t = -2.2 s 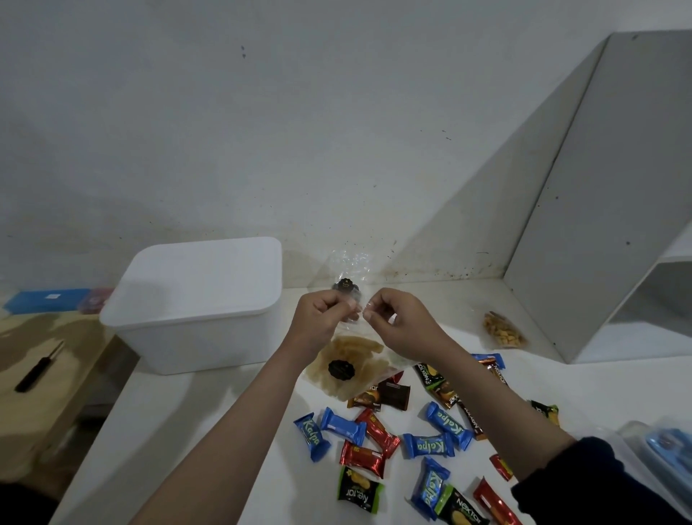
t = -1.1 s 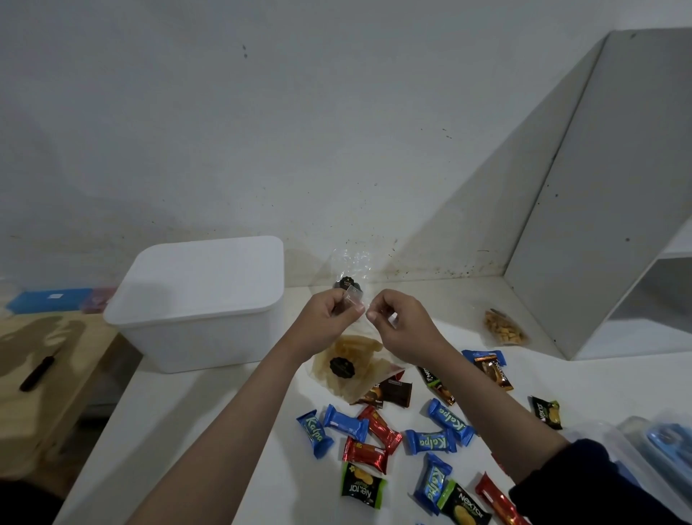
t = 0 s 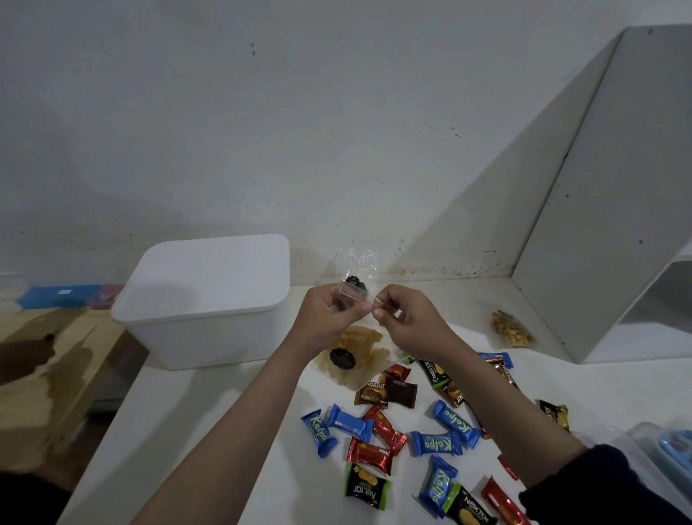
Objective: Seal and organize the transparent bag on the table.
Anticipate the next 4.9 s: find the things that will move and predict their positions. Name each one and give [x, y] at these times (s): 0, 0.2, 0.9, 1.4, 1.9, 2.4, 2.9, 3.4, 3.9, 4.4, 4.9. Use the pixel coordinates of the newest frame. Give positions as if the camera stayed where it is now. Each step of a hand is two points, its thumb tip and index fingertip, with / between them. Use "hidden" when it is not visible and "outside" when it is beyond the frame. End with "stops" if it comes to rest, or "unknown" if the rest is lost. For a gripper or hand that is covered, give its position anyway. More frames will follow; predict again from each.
clear bag of yellow stick snacks: [351, 354] [350, 356] [348, 354] [349, 359] [364, 368] [381, 376] [383, 369] [380, 373] [370, 394] [395, 388] [396, 370]
left hand: [370, 304]/[367, 303] [364, 305]/[363, 305] [367, 311]/[359, 293] [371, 310]/[358, 290] [376, 314]/[374, 307] [388, 321]/[384, 323] [387, 317]/[383, 323] [386, 318]/[381, 323] [389, 342]/[380, 327] [389, 344]/[387, 352] [389, 367]/[395, 348]
right hand: [374, 311]/[376, 315] [370, 312]/[373, 314] [374, 314]/[375, 317] [375, 313]/[374, 317] [375, 326]/[381, 327] [384, 321]/[389, 327] [392, 318]/[396, 325] [390, 326]/[394, 330] [390, 350]/[386, 348] [395, 372]/[401, 371] [401, 359]/[400, 363]

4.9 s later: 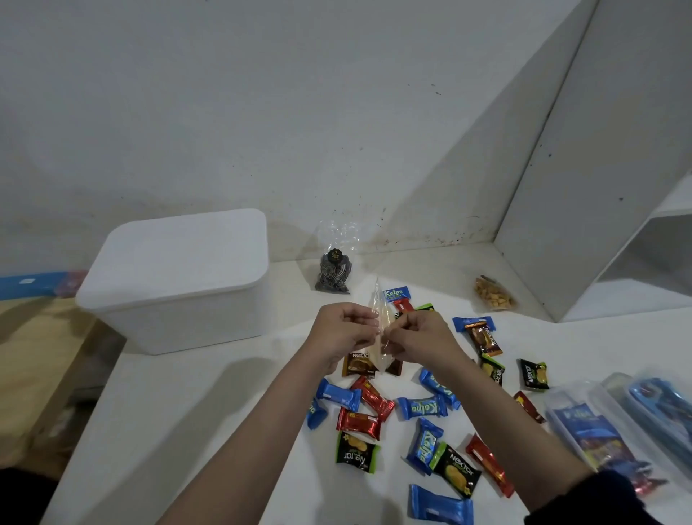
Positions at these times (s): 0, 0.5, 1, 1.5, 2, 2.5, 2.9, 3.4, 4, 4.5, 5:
clear bag of yellow stick snacks: [381, 341] [359, 352] [400, 311] [441, 303] [434, 302] [454, 299] stops
clear bag of dark snacks: [334, 268] [334, 268] [334, 268] [334, 268] [334, 268] [338, 264] [335, 268] [340, 296] [420, 342] [423, 337] [408, 319]
left hand: [374, 338]/[379, 319] [369, 322]/[371, 309] [406, 244]/[408, 244] [461, 296]/[443, 303] [446, 296]/[431, 299] [343, 272]/[331, 271] [329, 277]/[322, 269] [332, 295]/[322, 293] [376, 300]/[377, 290] [380, 282]/[387, 283] [388, 274]/[395, 278]
right hand: [385, 330]/[385, 334] [390, 321]/[387, 325] [409, 321]/[430, 302] [479, 284]/[479, 279] [456, 292]/[463, 278] [385, 271]/[387, 262] [345, 269]/[351, 259] [359, 281]/[361, 275] [438, 278]/[429, 284] [452, 282]/[447, 278] [430, 285]/[440, 254]

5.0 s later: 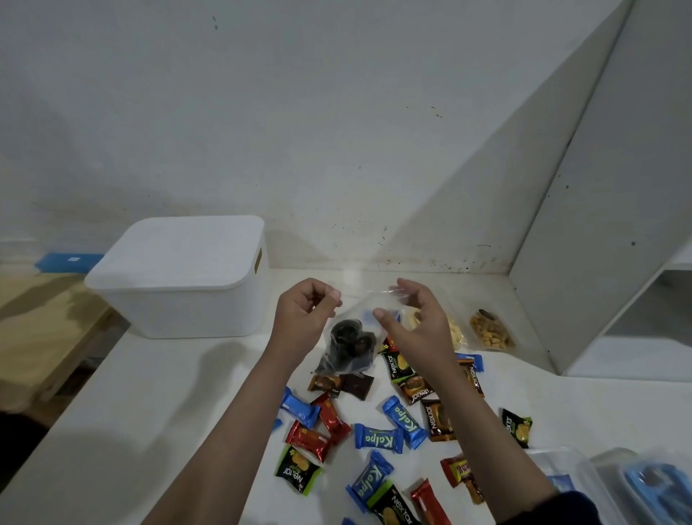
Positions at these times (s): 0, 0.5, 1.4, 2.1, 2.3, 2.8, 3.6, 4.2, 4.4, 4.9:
clear bag of dark snacks: [350, 343] [344, 359] [344, 354] [350, 358] [344, 357] [347, 364] [340, 348] [355, 350] [355, 351] [336, 377]
left hand: [334, 293]/[337, 299] [344, 295]/[345, 302] [352, 306]/[350, 310] [352, 306]/[349, 312] [345, 303]/[342, 310] [354, 312]/[350, 314] [335, 298]/[331, 305] [328, 299]/[342, 298] [325, 298]/[331, 300] [340, 326]/[342, 335]
right hand: [376, 311]/[395, 280] [367, 302]/[367, 299] [361, 307]/[358, 310] [351, 308]/[360, 315] [355, 313]/[353, 309] [364, 315]/[390, 303] [379, 312]/[408, 298] [390, 303]/[408, 291] [395, 305]/[418, 307] [361, 341]/[359, 340]

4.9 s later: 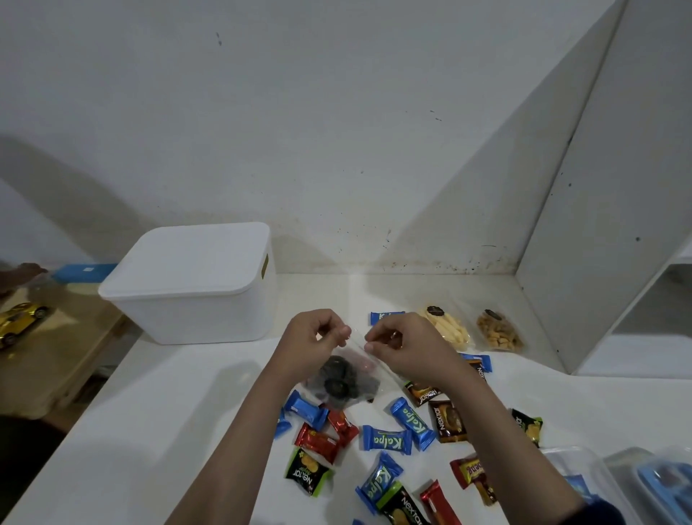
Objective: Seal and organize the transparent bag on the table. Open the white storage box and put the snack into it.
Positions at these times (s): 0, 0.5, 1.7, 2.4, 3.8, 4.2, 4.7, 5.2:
clear bag of dark snacks: [342, 377] [385, 384] [352, 343] [328, 322] [323, 330] stops
white storage box lid: [191, 259] [191, 259] [191, 259] [191, 259] [195, 261] [213, 263] [219, 253] [220, 242]
left hand: [345, 327]/[347, 335] [367, 333]/[372, 352] [348, 295]/[354, 298] [317, 320]/[317, 323] [121, 295]/[102, 294] [114, 279]/[114, 284] [108, 286]/[110, 269] [103, 284]/[106, 270]
right hand: [366, 341]/[364, 340] [373, 347]/[375, 354] [350, 378]/[375, 317] [337, 313]/[349, 308] [239, 277]/[262, 272] [244, 270]/[251, 273] [253, 276]/[250, 271] [255, 270]/[245, 262]

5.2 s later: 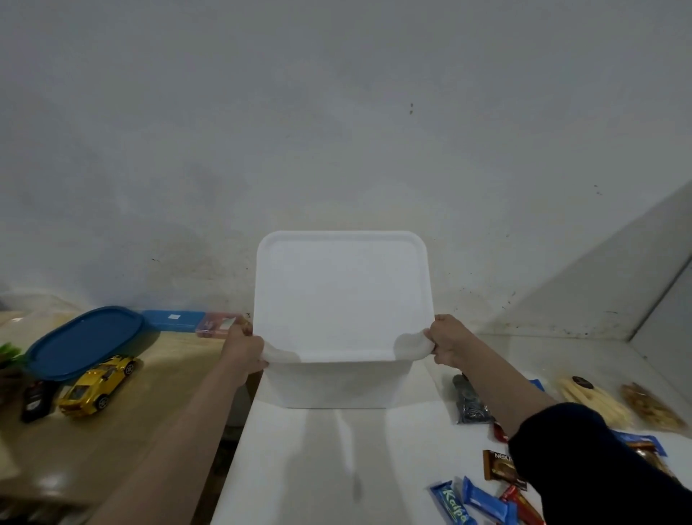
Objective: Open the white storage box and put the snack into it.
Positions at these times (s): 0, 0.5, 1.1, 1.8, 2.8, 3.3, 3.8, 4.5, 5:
clear bag of yellow stick snacks: [592, 397] [592, 397] [592, 397] [592, 397] [592, 397] [592, 397] [592, 397] [596, 400] [505, 324]
clear bag of dark snacks: [470, 398] [470, 398] [470, 398] [470, 398] [467, 394] [477, 389] [521, 359] [502, 382] [440, 297]
clear bag of small golden crackers: [651, 405] [651, 405] [651, 405] [651, 405] [638, 398] [644, 373] [549, 372] [532, 395] [454, 325]
white storage box lid: [343, 297] [325, 432] outside [335, 507] stops
left hand: [261, 346]/[258, 328] [197, 508]/[206, 485] outside outside/[480, 516] [473, 396]/[459, 401] [487, 394]/[463, 386] [550, 355]/[517, 362] [533, 382]/[507, 380] [448, 317]/[444, 309]
right hand: [430, 336]/[428, 329] [429, 503]/[434, 481] outside outside [632, 394]/[650, 402] [640, 379]/[655, 376] [568, 359]/[559, 346] [579, 385]/[606, 385] [503, 314]/[520, 303]

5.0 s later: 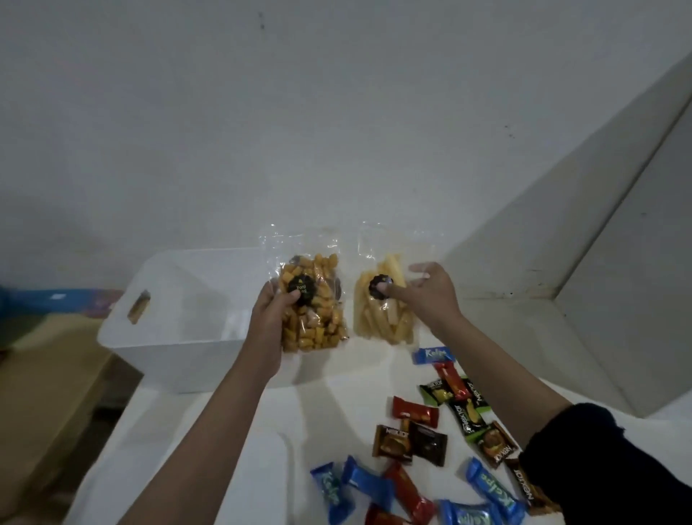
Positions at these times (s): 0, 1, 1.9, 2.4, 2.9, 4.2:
clear bag of yellow stick snacks: [385, 297] [260, 283] [258, 304] [261, 291] [251, 294] [327, 358]
clear bag of dark snacks: [297, 271] [239, 305] [267, 312] [265, 309] [256, 307] hidden
clear bag of small golden crackers: [311, 303] [210, 304] [237, 312] [240, 305] [225, 303] [301, 376]
left hand: [301, 296]/[302, 285] [213, 302]/[237, 289] [242, 313]/[237, 318] [261, 315]/[256, 306] [266, 304]/[252, 293] outside
right hand: [379, 286]/[407, 270] [269, 268]/[302, 253] [271, 295]/[282, 282] [282, 287]/[283, 263] [270, 278]/[287, 248] outside

